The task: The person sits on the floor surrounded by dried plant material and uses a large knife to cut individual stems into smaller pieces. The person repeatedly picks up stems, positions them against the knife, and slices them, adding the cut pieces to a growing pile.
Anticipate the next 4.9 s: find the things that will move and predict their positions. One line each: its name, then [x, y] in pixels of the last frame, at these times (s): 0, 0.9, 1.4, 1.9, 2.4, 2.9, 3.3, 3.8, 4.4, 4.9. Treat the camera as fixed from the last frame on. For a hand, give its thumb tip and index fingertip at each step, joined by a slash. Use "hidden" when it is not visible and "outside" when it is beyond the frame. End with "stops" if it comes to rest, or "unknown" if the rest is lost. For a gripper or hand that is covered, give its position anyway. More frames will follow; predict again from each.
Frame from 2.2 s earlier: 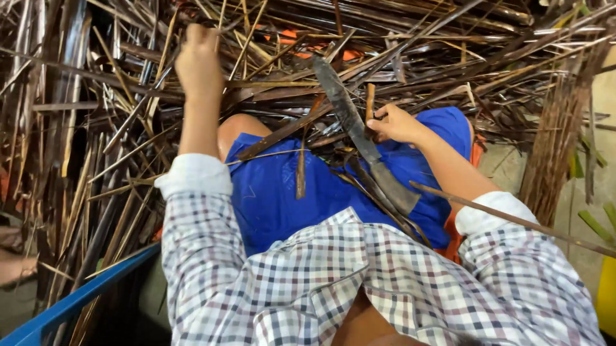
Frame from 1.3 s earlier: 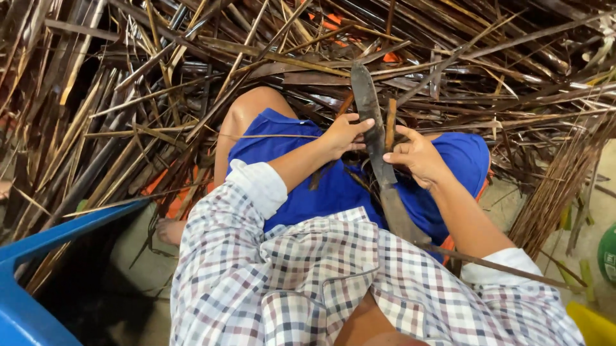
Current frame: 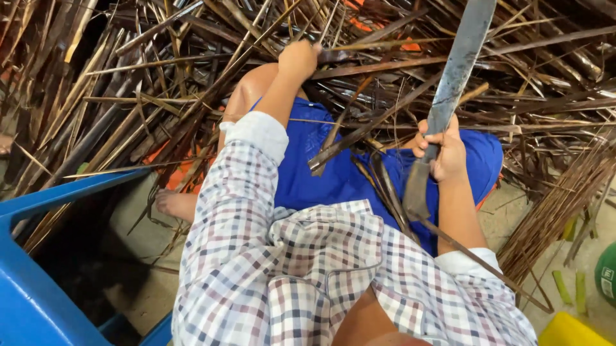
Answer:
large machete knife: [446, 98] [445, 100] [447, 100] [446, 103] [449, 103] [450, 106] [452, 102] [453, 92] [460, 91] [465, 90]
left hand: [317, 45]/[307, 55] [307, 6]/[298, 26] outside outside [320, 28]/[307, 27] [351, 15]/outside [381, 30]/[402, 16] [391, 56]/[407, 41] [444, 32]/[441, 23] [448, 27]/[438, 36]
right hand: [426, 138]/[438, 110] [430, 136]/[439, 106] [428, 136]/[443, 114] [430, 139]/[439, 111] [431, 139]/[441, 112] [434, 139]/[443, 113] [435, 138]/[445, 112] [437, 132]/[446, 105] [442, 128]/[454, 101] [446, 128]/[457, 105]

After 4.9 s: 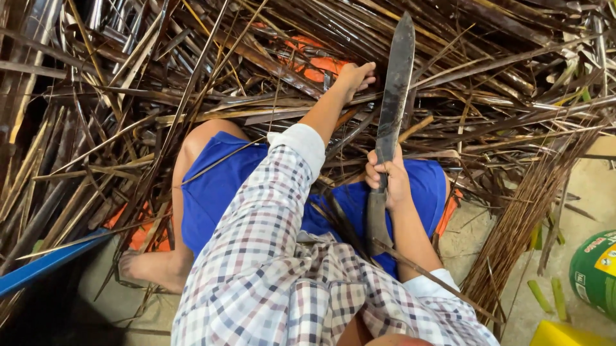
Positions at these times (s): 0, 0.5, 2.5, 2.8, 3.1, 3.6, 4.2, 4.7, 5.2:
large machete knife: [388, 133] [389, 135] [497, 160] [456, 162] [476, 168] [278, 163] [273, 158] stops
long dark brown palm leaf: hidden hidden hidden hidden [301, 117] [374, 104] [424, 136] [409, 125] [345, 113]
left hand: [375, 64]/[369, 71] [350, 71]/[333, 77] unknown
right hand: [377, 170]/[385, 146] [377, 172]/[385, 148] [467, 189]/[477, 179] [438, 195]/[445, 178] [447, 215]/[452, 200] [311, 216]/[301, 217] [300, 205]/[289, 207] [303, 206]/[293, 209] [307, 208]/[297, 213]

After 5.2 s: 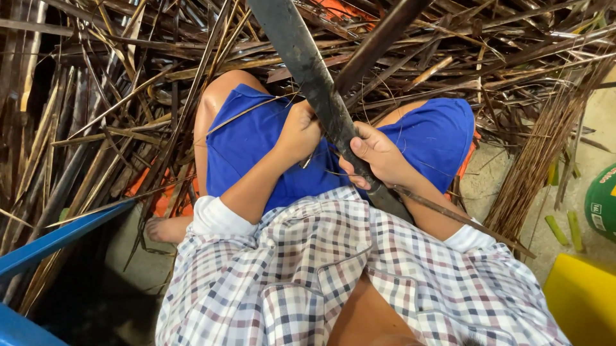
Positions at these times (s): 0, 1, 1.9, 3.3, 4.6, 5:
large machete knife: [318, 88] [319, 86] [316, 89] [459, 52] [576, 59] [607, 64]
long dark brown palm leaf: [383, 38] [414, 37] [426, 44] [404, 64] [322, 72] [125, 37]
left hand: [324, 118]/[334, 119] [322, 109]/[331, 112] [325, 111]/[325, 122] [248, 127]/[259, 125] [91, 119]/[95, 113] [22, 124]/[30, 131]
right hand: [353, 138]/[342, 145] [342, 124]/[332, 123] [340, 131]/[343, 86] [458, 67]/[472, 28] [590, 52]/outside [610, 63]/outside

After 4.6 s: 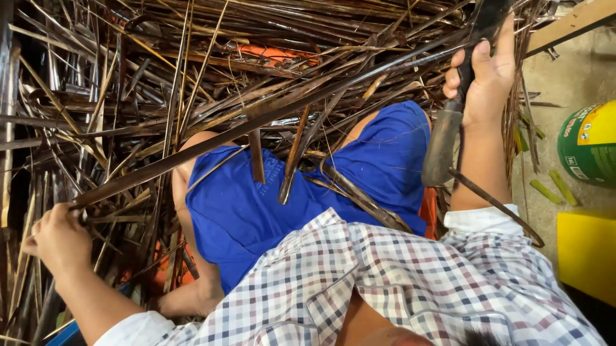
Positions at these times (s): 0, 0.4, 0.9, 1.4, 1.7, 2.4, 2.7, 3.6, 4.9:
large machete knife: [476, 48] [499, 47] [306, 92] [253, 121] [260, 116] [265, 112] [267, 112] [276, 106] [411, 46]
long dark brown palm leaf: [279, 113] [91, 134] [213, 69] [372, 50] [376, 70] [334, 54] [326, 57] [367, 66] [392, 72]
left hand: [72, 217]/[74, 210] [6, 241]/[15, 245] [216, 124]/[211, 117] [260, 133]/[264, 137] [256, 134]/[260, 142] [254, 136]/[260, 133] [250, 138]/[258, 131] [249, 152]/[261, 137] [185, 165]/[197, 154]
right hand: [482, 41]/[508, 13] [498, 47]/[532, 16] [328, 139]/[328, 112] [294, 162]/[277, 110] [303, 157]/[283, 116] [306, 153]/[292, 103] [307, 144]/[297, 91] [314, 158]/[303, 102] [410, 81]/[425, 31]

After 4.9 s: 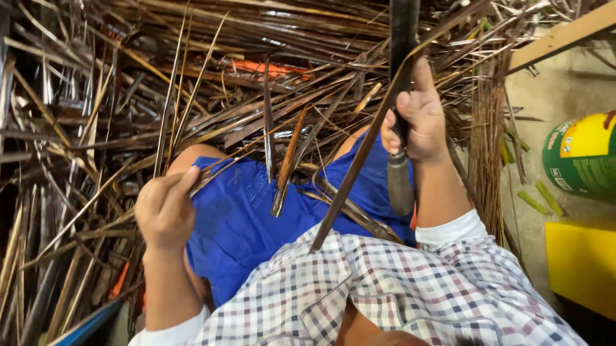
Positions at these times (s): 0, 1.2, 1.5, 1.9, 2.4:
large machete knife: [402, 67] [477, 31] [492, 32] [434, 63] [474, 39]
right hand: [402, 100]/[415, 54] [468, 58]/[496, 14] [479, 56]/[535, 20] [430, 98]/[428, 84] [436, 116]/[443, 100]

